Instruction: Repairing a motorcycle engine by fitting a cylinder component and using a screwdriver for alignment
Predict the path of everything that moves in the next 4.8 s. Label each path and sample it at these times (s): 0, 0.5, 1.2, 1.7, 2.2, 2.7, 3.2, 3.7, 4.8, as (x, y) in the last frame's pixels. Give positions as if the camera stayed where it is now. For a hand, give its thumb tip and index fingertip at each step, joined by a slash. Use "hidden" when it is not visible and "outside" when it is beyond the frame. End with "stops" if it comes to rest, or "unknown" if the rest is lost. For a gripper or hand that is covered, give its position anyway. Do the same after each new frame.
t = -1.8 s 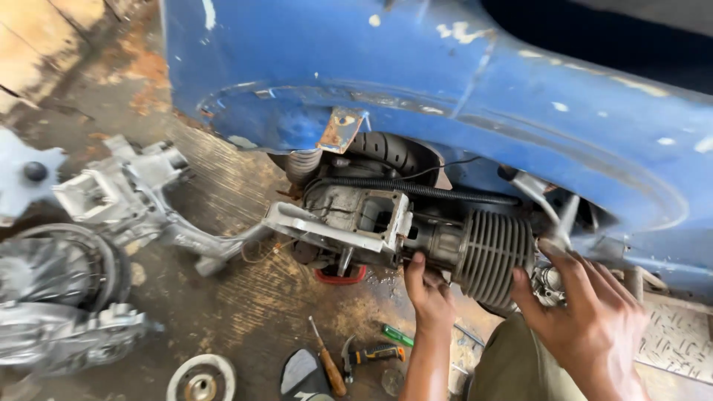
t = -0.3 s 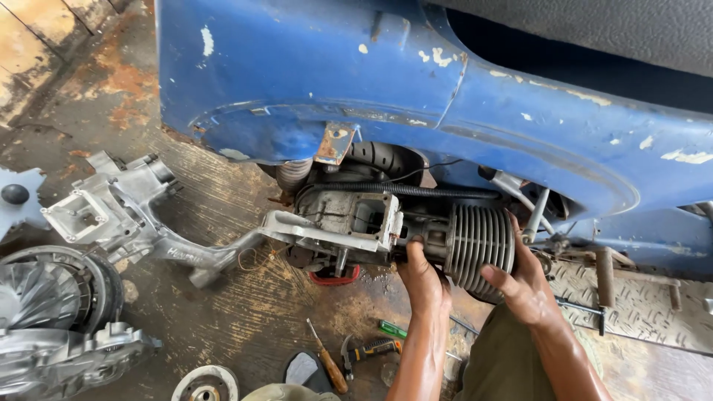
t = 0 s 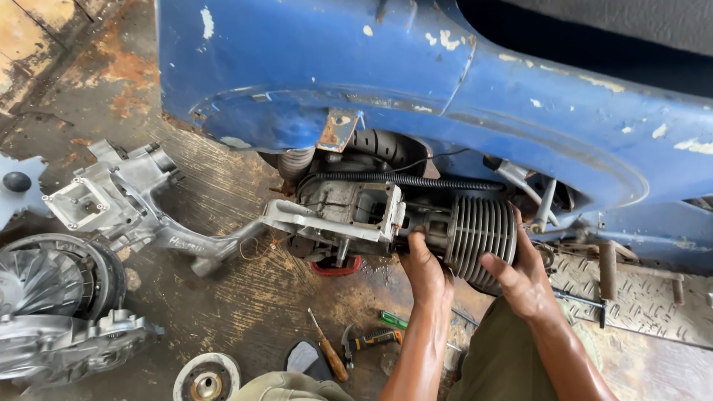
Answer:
left hand: (424, 232)/(418, 234) (423, 231)/(416, 229) (407, 229)/(411, 221) (415, 250)/(412, 247) (422, 243)/(418, 226) (415, 249)/(401, 250) (414, 248)/(387, 247) (413, 245)/(378, 243) (410, 246)/(380, 241)

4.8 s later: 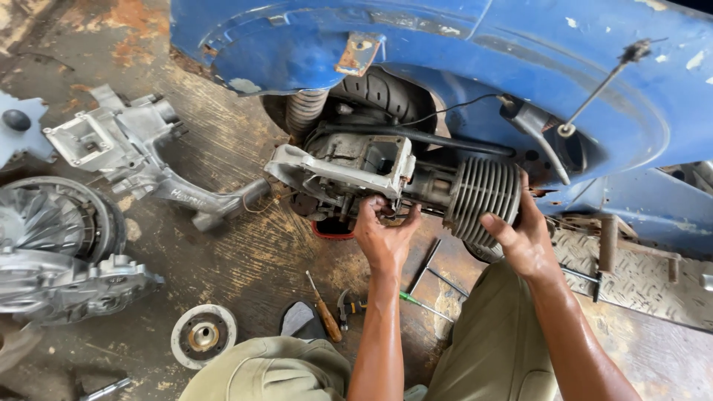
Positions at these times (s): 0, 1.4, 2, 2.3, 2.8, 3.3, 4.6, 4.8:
left hand: (416, 210)/(386, 203) (416, 199)/(410, 198) (418, 203)/(413, 203) (422, 195)/(413, 193) (419, 196)/(408, 189) (421, 192)/(411, 192) (419, 196)/(410, 194) (425, 195)/(415, 195)
right hand: (473, 218)/(510, 166) (489, 216)/(525, 169) (490, 217)/(525, 172) (488, 215)/(529, 167) (486, 215)/(525, 169) (483, 216)/(522, 170) stops

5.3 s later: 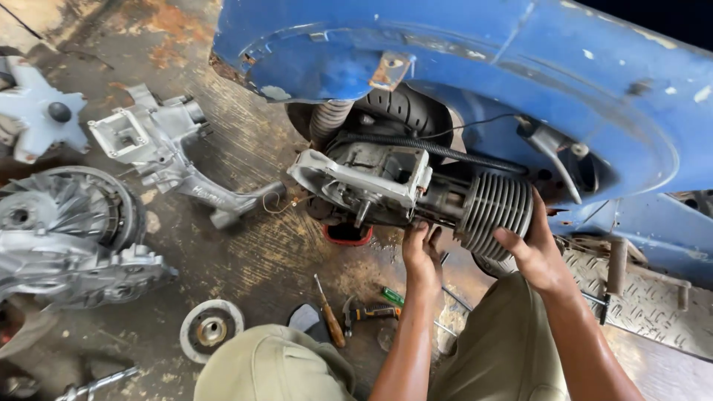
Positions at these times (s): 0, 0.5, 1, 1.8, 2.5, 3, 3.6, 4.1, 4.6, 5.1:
finned metal engine cylinder: (486, 213) (493, 212) (490, 215) (488, 213) (485, 224) (486, 224) (487, 227) (490, 235) (492, 234) (488, 230)
left hand: (423, 222)/(420, 215) (431, 219)/(427, 231) (420, 215)/(434, 197) (418, 214)/(433, 196) (419, 227)/(430, 203) (420, 222)/(428, 208) (423, 225)/(427, 206) (432, 241)/(430, 223) (433, 240)/(428, 218) (429, 236)/(426, 213)
right hand: (491, 227)/(526, 182) (490, 227)/(514, 174) (490, 230)/(516, 172) (483, 231)/(516, 170) (482, 235)/(511, 180) (490, 239)/(513, 184) (491, 239)/(518, 187) (491, 244)/(516, 190) (491, 245)/(518, 190) (487, 240)/(513, 187)

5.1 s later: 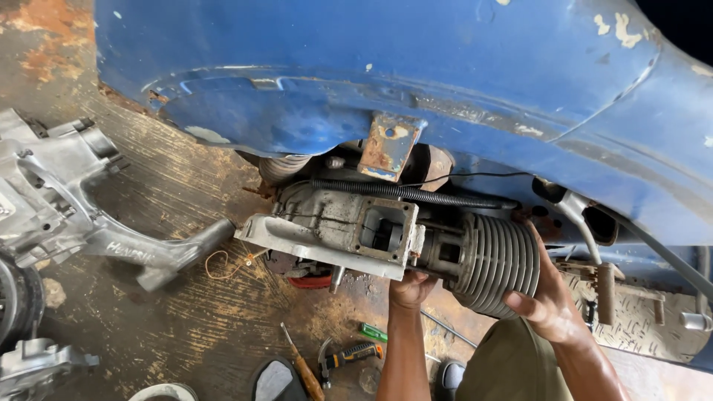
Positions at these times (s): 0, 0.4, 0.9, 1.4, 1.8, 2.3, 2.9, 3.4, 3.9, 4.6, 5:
finned metal engine cylinder: (488, 263) (489, 263) (482, 269) (491, 245) (463, 229) (463, 237) (456, 222) (456, 222) (456, 222) (456, 255) (453, 256)
orange-handled screwdriver: (302, 365) (302, 365) (302, 365) (302, 365) (302, 365) (302, 365) (309, 366) (326, 359) outside (463, 267) (446, 271)
left hand: (425, 277)/(420, 251) (424, 277)/(419, 254) (426, 271)/(430, 245) (408, 270)/(442, 258) (377, 243)/(418, 217) (392, 258)/(405, 240) (354, 341)/(340, 313) (337, 326)/(334, 306) (387, 306)/(401, 284) (382, 264)/(376, 271) (388, 263)/(403, 240)
right hand: (510, 308)/(522, 223) (505, 304)/(542, 228) (467, 291)/(467, 263) (465, 372)/(461, 358) (417, 358)/(413, 347) (421, 270)/(417, 227) (291, 356)/(285, 347) (327, 346)/(319, 346) outside/(451, 367) (400, 276)/(408, 264) (393, 279)/(397, 266)

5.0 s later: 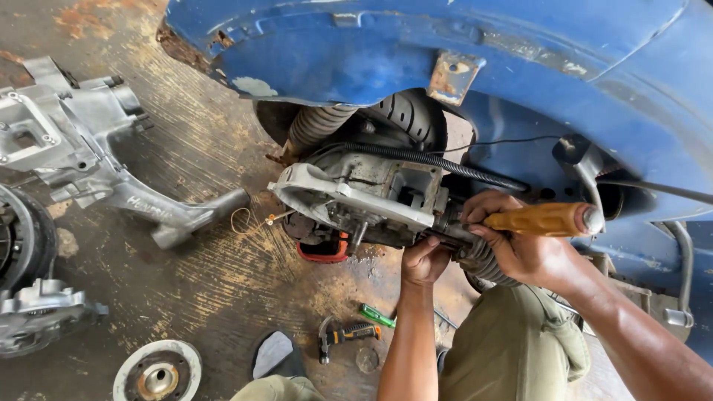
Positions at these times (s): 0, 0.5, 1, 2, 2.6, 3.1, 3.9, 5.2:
finned metal engine cylinder: (481, 247) (482, 250) (481, 247) (484, 244) (489, 238) (498, 239) (490, 250) (485, 257)
orange-handled screwdriver: (521, 221) (512, 223) (496, 226) (559, 253) (593, 315) (540, 272) (562, 246) (517, 214)
right hand: (471, 230)/(474, 219) (466, 231)/(472, 218) (460, 235)/(465, 229) (502, 242)/(508, 236) (576, 270)/(579, 249) (500, 252)/(558, 248) (502, 229)/(496, 217) (470, 219)/(472, 217)

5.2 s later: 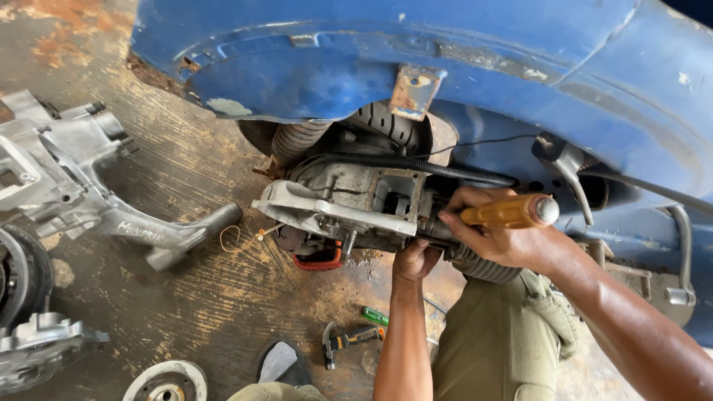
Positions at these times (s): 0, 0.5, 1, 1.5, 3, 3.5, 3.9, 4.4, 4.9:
finned metal engine cylinder: (477, 245) (474, 246) (471, 246) (475, 249) (468, 248) (477, 229) (481, 228) (455, 222) (488, 214)
orange-handled screwdriver: (494, 214) (497, 214) (522, 217) (522, 208) (513, 219) (571, 260) (525, 234) (517, 238) (544, 220)
left hand: (425, 238)/(438, 219) (421, 237)/(434, 216) (421, 242)/(436, 223) (420, 247)/(432, 227) (417, 241)/(429, 220) (422, 239)/(432, 221) (418, 235)/(428, 223) (395, 243)/(403, 236) (412, 224)/(417, 220)
right hand: (451, 219)/(453, 217) (453, 222)/(457, 222) (464, 211)/(463, 211) (467, 207)/(467, 210) (461, 224)/(465, 223) (542, 242)/(540, 232) (509, 248)/(537, 222) (506, 263)/(519, 252) (513, 242)/(529, 245)

